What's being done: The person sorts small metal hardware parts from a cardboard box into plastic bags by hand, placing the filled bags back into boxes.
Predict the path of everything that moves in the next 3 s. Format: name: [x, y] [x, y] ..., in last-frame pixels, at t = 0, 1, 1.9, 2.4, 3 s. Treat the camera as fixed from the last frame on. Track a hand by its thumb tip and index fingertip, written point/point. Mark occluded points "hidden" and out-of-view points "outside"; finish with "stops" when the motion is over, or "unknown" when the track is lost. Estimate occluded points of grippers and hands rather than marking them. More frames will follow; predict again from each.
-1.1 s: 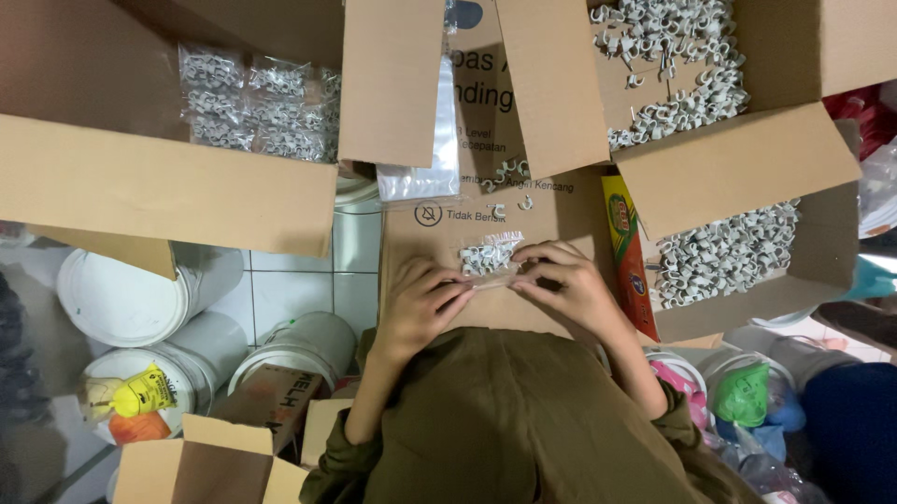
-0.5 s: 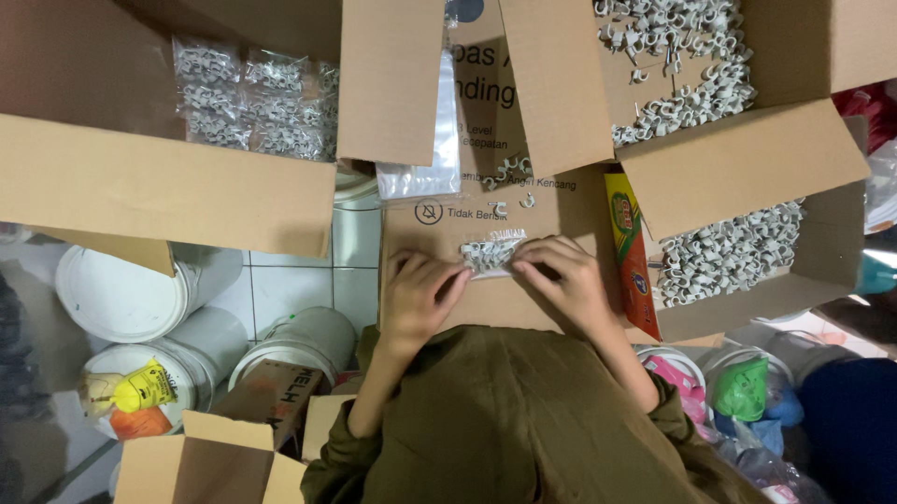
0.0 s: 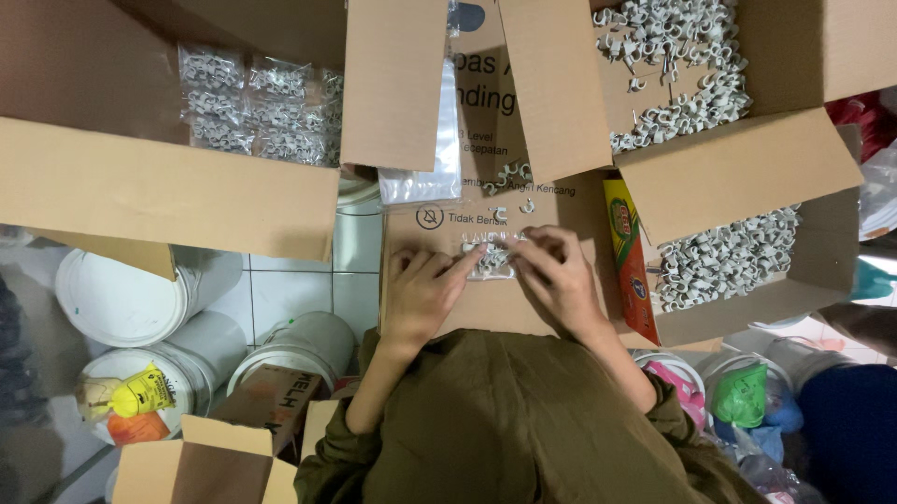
small clear plastic bag of white cable clips: [492, 258] [489, 277] [502, 312] [409, 327] [255, 272]
left hand: [462, 275]/[477, 246] [490, 300]/[479, 252] [479, 323]/[485, 308] [386, 344]/[393, 317] [226, 281]/[237, 249]
right hand: [516, 265]/[514, 241] [511, 283]/[500, 262] [512, 311]/[506, 293] [436, 318]/[422, 300] [269, 284]/[267, 251]

